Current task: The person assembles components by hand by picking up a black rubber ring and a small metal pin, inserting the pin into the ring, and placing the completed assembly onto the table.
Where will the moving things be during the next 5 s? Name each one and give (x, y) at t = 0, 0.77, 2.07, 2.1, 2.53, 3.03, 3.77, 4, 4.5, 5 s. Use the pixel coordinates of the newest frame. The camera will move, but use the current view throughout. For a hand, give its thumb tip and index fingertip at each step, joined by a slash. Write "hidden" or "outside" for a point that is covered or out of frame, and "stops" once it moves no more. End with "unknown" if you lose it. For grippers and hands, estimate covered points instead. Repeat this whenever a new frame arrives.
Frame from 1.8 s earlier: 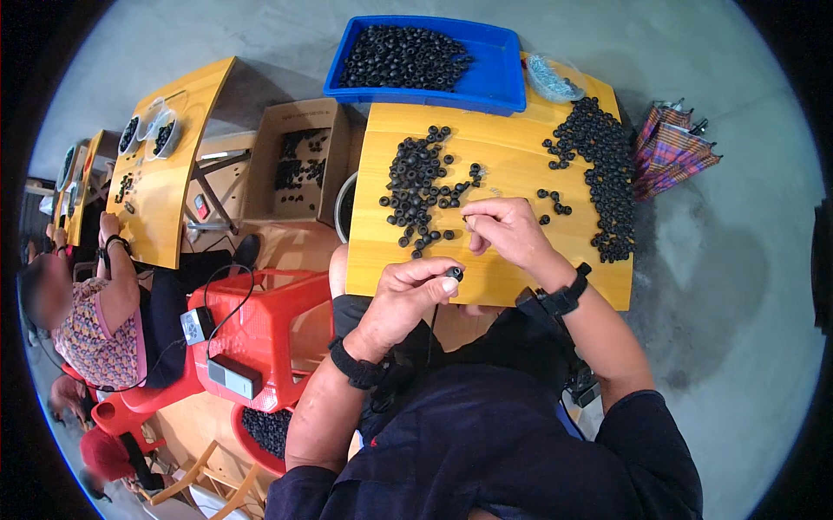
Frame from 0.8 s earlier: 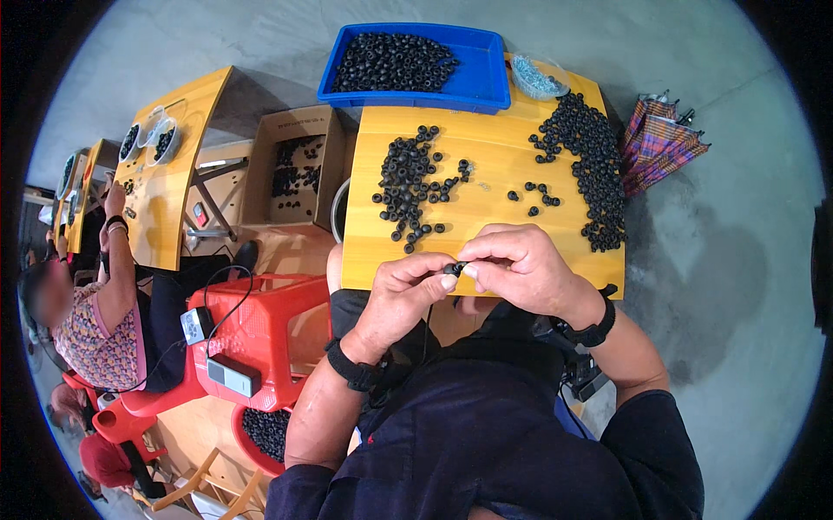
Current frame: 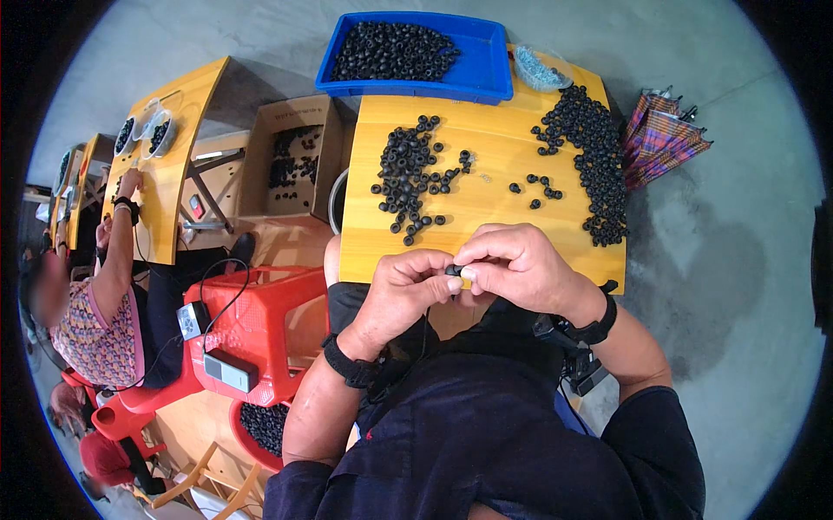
black rubber ring: (452, 270) (452, 268) (472, 282) (472, 283) (480, 275) (479, 263) (515, 210) stops
black rubber ring: (458, 270) (457, 268) (476, 282) (476, 283) (483, 275) (480, 263) (515, 210) stops
black rubber ring: (440, 220) (440, 220) (440, 220) (440, 220) (440, 220) (440, 220) (440, 220) (440, 220) (446, 216) (440, 254)
left hand: (460, 282)/(465, 269) (457, 279)/(466, 271) (477, 295)/(479, 290) (478, 293)/(481, 289) (486, 284)/(489, 284) (488, 279)/(491, 272) (418, 269)/(415, 257) (411, 264)/(409, 254) (412, 259)/(410, 252) (431, 259)/(436, 263)
right hand: (472, 271)/(460, 269) (470, 266)/(455, 265) (486, 276)/(476, 282) (486, 274)/(475, 283) (489, 266)/(480, 303) (485, 261)/(475, 300) (508, 223)/(523, 224) (478, 221)/(486, 218) (448, 225)/(450, 217) (442, 265)/(448, 259)

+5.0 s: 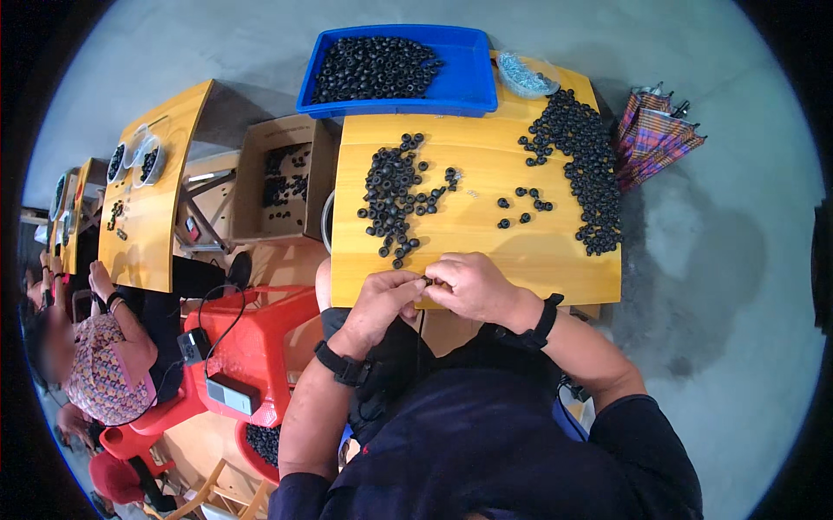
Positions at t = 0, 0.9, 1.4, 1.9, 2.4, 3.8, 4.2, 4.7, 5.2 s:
small metal pin: hidden hidden hidden hidden (448, 258) (434, 292) (432, 290) (432, 276) (437, 282)
black rubber ring: hidden hidden hidden hidden hidden hidden hidden (439, 241) (457, 270)
left hand: (421, 282)/(426, 285) (423, 282)/(424, 285) (423, 290)/(425, 289) (422, 291)/(425, 289) (432, 280)/(437, 272) (430, 299)/(435, 295) (427, 297)/(434, 295) (429, 282)/(436, 277) (434, 288)/(443, 280)
right hand: (432, 289)/(438, 282) (476, 196)/(480, 196) (482, 208)/(484, 204) (467, 204)/(469, 201) (461, 256)/(457, 251) (432, 238)/(425, 230) (414, 229)/(412, 222) (441, 244)/(440, 239) (463, 272)/(451, 263)

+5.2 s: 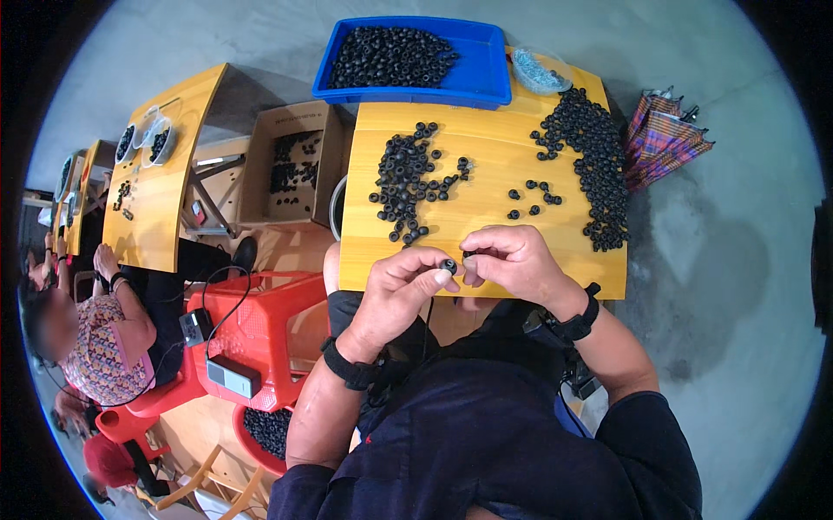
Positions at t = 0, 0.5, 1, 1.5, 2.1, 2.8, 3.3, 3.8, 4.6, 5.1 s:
black rubber ring: (448, 266) (453, 276) (455, 281) (455, 283) (457, 282) (452, 275) (461, 287) (464, 299) hidden hidden
black rubber ring: (467, 255) (469, 267) (465, 280) (461, 282) (460, 282) (456, 275) (464, 287) (466, 299) hidden hidden
left hand: (445, 271)/(453, 264) (448, 281)/(454, 273) (450, 285)/(457, 278) (455, 285)/(464, 277) (459, 288)/(467, 282) (457, 281)/(463, 274) (465, 294)/(469, 290) (472, 309)/(477, 306) (465, 311)/(470, 310) (461, 304)/(470, 295)
right hand: (473, 257)/(461, 248) (480, 264)/(468, 257) (478, 280)/(468, 270) (474, 283)/(463, 272) (477, 277)/(463, 273) (466, 267)/(459, 271) (476, 287)/(469, 288) (473, 295)/(466, 314) (459, 293)/(468, 327) (457, 283)/(471, 318)

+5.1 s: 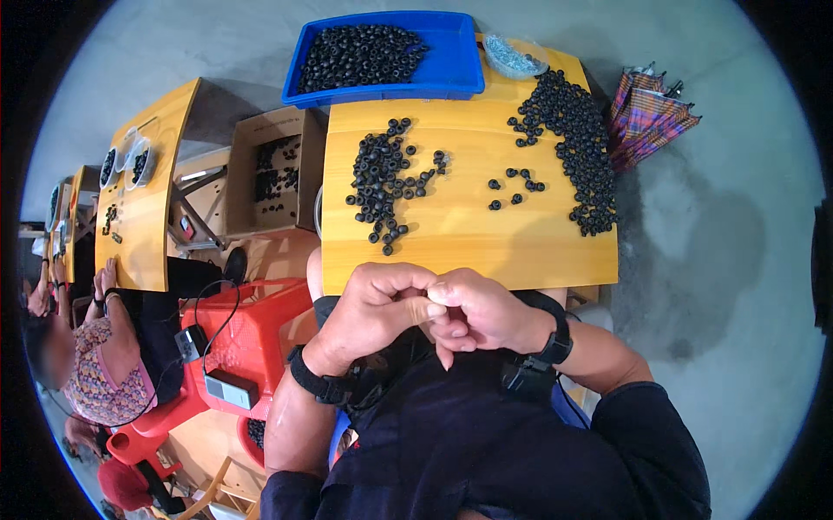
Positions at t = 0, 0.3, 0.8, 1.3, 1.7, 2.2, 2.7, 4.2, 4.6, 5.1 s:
black rubber ring: hidden (483, 211) (505, 190) stops
black rubber ring: hidden (483, 211) (505, 190) stops
black rubber ring: hidden hidden hidden hidden (417, 210) (424, 211) (417, 235) (407, 262) (410, 265) (424, 275)
small metal pin: hidden hidden hidden hidden hidden hidden hidden hidden (425, 249) (428, 269)
left hand: (440, 306)/(449, 295) (413, 282)/(409, 261) (388, 261)/(386, 253) (391, 265)/(387, 256) (391, 262)/(387, 253) (385, 262)/(382, 255) (398, 252)/(402, 245) (403, 264)/(407, 259) (406, 270)/(410, 263) (423, 280)/(427, 273)
right hand: (435, 283)/(452, 318) (485, 221)/(496, 219) (450, 216)/(446, 204) (408, 217)/(394, 208) (422, 214)/(421, 205) (429, 216)/(430, 207) (425, 242)/(421, 228) (449, 179)/(459, 180) (435, 244)/(440, 253) (432, 264)/(441, 279)

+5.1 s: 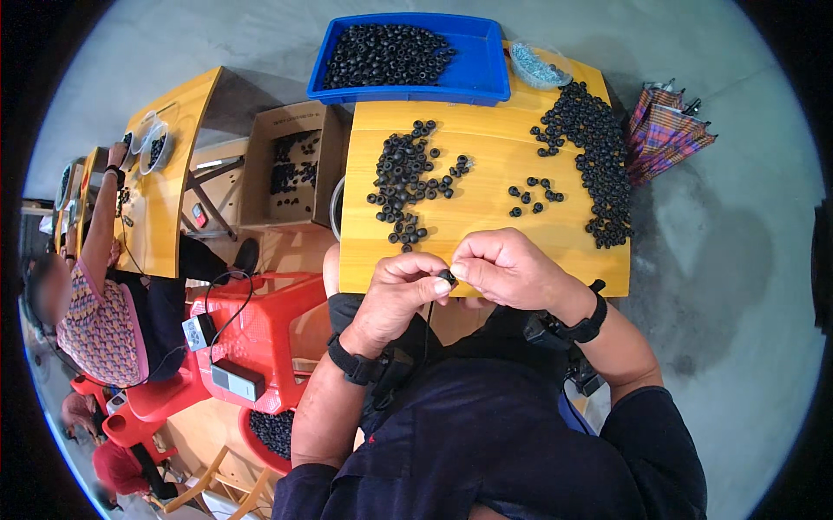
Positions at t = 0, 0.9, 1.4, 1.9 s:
black rubber ring: (445, 277) (457, 296) (442, 279) (444, 279)
black rubber ring: hidden (496, 292) (492, 267) (489, 246)
small metal pin: (450, 272) (457, 295) (444, 277) (446, 277)
left hand: (444, 282)/(448, 275) (449, 300)/(463, 284) (441, 286)/(447, 277) (442, 288)/(449, 273)
right hand: (455, 266)/(462, 282) (463, 310)/(456, 294) (489, 243)/(475, 238) (499, 235)/(480, 239)

